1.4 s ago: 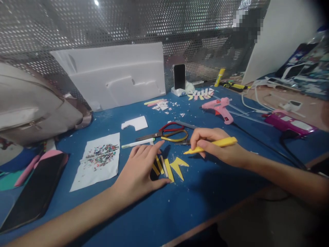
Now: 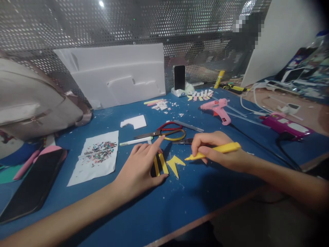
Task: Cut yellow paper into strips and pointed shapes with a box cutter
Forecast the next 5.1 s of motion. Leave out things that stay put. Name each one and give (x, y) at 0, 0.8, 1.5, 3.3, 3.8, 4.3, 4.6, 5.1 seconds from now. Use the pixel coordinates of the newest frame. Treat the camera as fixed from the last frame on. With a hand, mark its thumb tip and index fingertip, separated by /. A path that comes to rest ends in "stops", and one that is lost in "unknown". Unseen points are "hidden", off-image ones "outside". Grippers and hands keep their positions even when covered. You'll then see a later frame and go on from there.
yellow marker pen: (214, 151) (171, 131) (168, 128) (141, 123) (138, 105) (132, 92) (146, 100) (149, 122)
pale pink marker cap: hidden (152, 143) hidden hidden (121, 114) (117, 100) (134, 107) (153, 115)
left hand: (166, 174)/(166, 137) (146, 145)/(148, 139) (157, 148)/(156, 141) (116, 108)/(129, 107) (105, 94)/(125, 89) (102, 80)/(122, 82) (87, 82)/(93, 82) (95, 93)/(98, 95)
right hand: (196, 149)/(198, 157) (160, 126)/(165, 135) (159, 114)/(165, 130) (131, 117)/(132, 125) (123, 96)/(130, 107) (119, 87)/(125, 98) (140, 111)/(140, 111) (155, 124)/(149, 123)

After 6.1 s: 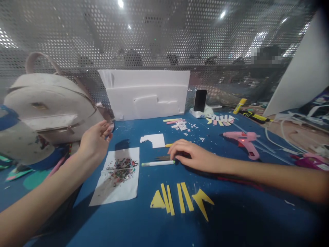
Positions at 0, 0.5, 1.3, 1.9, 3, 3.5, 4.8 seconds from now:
thin clear thread: hidden hidden (141, 103) (138, 99) (162, 96) (163, 98) (153, 111)
right hand: (179, 157)/(172, 161) (131, 141)/(131, 135) (141, 101)/(141, 105) (141, 96)/(141, 100) (164, 87)/(160, 93) (169, 88)/(164, 92) (155, 104)/(156, 109)

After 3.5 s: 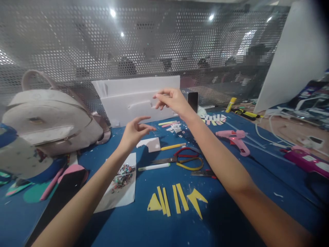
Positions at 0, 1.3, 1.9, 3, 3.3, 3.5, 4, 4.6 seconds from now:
thin clear thread: (153, 105) (145, 118) (144, 118) (136, 119) (143, 105) (149, 103) hidden hidden
left hand: (152, 124)/(152, 120) (140, 118)/(142, 117) (130, 110)/(135, 110) (121, 111)/(125, 111) (120, 113)/(124, 113) (118, 113)/(123, 114) (113, 116)/(117, 116) (147, 113)/(145, 111)
right hand: (157, 96)/(154, 100) (145, 112)/(148, 116) (144, 118)/(147, 119) (145, 120)/(150, 127) (168, 91)/(170, 99) (184, 86)/(184, 93) (205, 83)/(207, 89) (170, 88)/(168, 97)

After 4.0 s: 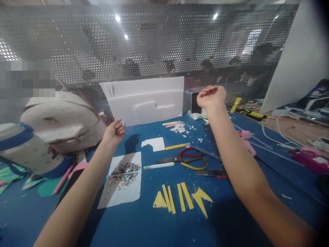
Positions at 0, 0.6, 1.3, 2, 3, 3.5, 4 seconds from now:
thin clear thread: hidden hidden hidden (155, 125) (157, 141) (152, 142) (161, 146)
left hand: (119, 116)/(123, 116) (152, 113)/(150, 111) (148, 116)/(148, 112) (154, 126)/(153, 125) (128, 158)/(131, 155) (148, 143)/(150, 141) (152, 144)/(153, 142)
right hand: (210, 84)/(212, 89) (175, 88)/(174, 97) (161, 112)/(161, 120) (154, 117)/(155, 123) (158, 139)/(158, 139) (157, 140)/(157, 140) (175, 150)/(177, 146)

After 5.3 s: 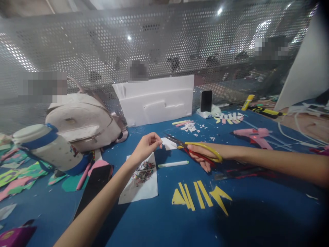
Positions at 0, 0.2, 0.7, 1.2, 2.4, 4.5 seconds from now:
red and yellow handled scissors: (194, 149) (188, 147) (196, 143) (188, 146) stops
thin clear thread: (164, 145) (162, 145) (160, 143) hidden (203, 177) (213, 180)
right hand: (186, 145)/(198, 158) (182, 145)/(194, 155) (190, 144)/(198, 151) (192, 150)/(193, 146) (201, 167)/(203, 172) (221, 177)/(218, 179)

